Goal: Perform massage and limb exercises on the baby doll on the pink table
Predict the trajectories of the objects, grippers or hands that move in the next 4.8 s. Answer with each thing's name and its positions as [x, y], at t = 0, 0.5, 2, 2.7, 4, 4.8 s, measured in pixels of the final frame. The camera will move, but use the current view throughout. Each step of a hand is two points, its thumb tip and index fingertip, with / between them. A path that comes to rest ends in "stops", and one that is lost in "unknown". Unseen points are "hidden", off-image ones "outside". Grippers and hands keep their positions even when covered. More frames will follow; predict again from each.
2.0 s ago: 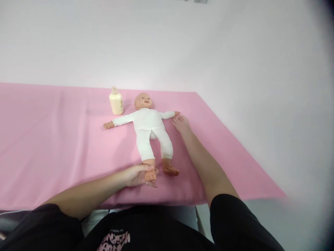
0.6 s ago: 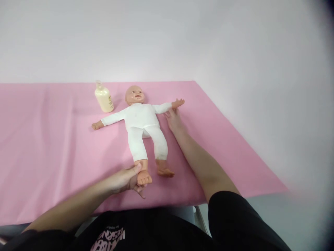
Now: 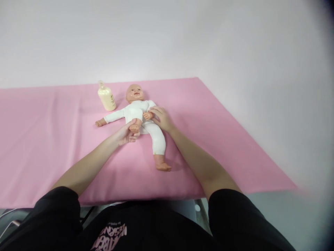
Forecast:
left hand: [135, 117]/[138, 130] [123, 165]/[131, 164] [126, 171]/[134, 167] [129, 133]/[134, 137] [128, 128]/[134, 138] [133, 159]/[139, 157]

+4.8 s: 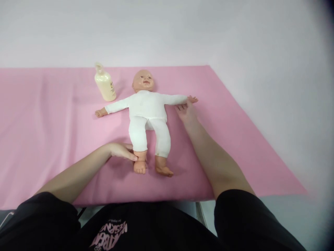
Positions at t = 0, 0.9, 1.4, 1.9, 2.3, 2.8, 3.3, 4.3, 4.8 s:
left hand: [136, 159]/[142, 156] [129, 118]/[134, 134] unknown
right hand: [187, 94]/[180, 96] [154, 114]/[150, 108] [173, 99]/[177, 92] [183, 95]/[185, 93] [155, 115]/[154, 106] [165, 104]/[169, 95] [188, 97]/[189, 93] [156, 111]/[156, 102] [190, 94]/[184, 93]

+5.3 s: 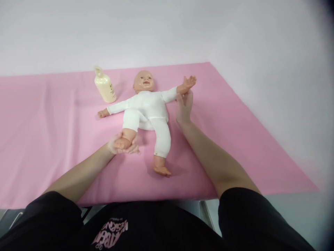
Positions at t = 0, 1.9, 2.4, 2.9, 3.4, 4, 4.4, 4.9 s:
left hand: [122, 128]/[129, 142] [131, 120]/[140, 135] [126, 168]/[137, 162] [122, 130]/[127, 139] [130, 119]/[137, 131] [133, 120]/[139, 132] [134, 122]/[139, 132] [136, 124]/[140, 133]
right hand: [178, 94]/[180, 89] [154, 115]/[150, 107] [187, 92]/[187, 88] [186, 93]/[187, 86] [153, 115]/[148, 109] [153, 115]/[148, 111] stops

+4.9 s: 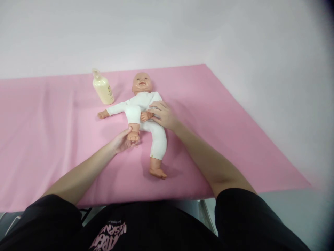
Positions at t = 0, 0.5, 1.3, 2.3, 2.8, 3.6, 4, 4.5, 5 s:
left hand: [134, 125]/[139, 134] [131, 146]/[139, 151] [128, 172]/[137, 165] [130, 122]/[137, 134] [129, 168]/[138, 162] [122, 118]/[132, 131] [129, 139]/[139, 147] [134, 172]/[143, 165] [140, 175]/[147, 173]
right hand: [150, 116]/[146, 114] [158, 107]/[159, 98] [184, 94]/[185, 91] [155, 114]/[149, 110] [183, 95]/[187, 90] [156, 112]/[149, 110] [162, 105]/[164, 95] [183, 97]/[188, 91] [183, 97]/[184, 92]

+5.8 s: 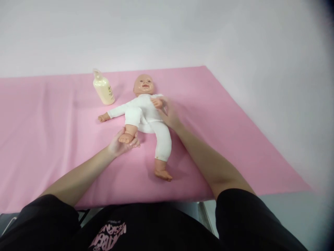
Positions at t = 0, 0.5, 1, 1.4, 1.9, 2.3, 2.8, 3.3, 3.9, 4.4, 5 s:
left hand: [125, 121]/[134, 137] [131, 133]/[143, 142] [138, 162]/[145, 162] [125, 131]/[134, 144] [131, 125]/[139, 138] [128, 153]/[140, 160] [129, 166]/[138, 164] [122, 119]/[126, 130] [127, 151]/[136, 158] [123, 134]/[126, 142] [123, 119]/[130, 131]

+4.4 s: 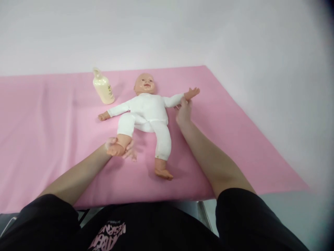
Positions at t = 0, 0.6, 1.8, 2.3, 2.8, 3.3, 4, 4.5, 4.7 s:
left hand: [123, 133]/[126, 141] [123, 118]/[130, 131] [114, 132]/[126, 142] [128, 124]/[138, 133] [134, 164]/[141, 165] [124, 131]/[131, 141] [132, 149]/[142, 153] [129, 154]/[138, 158] [121, 130]/[129, 141]

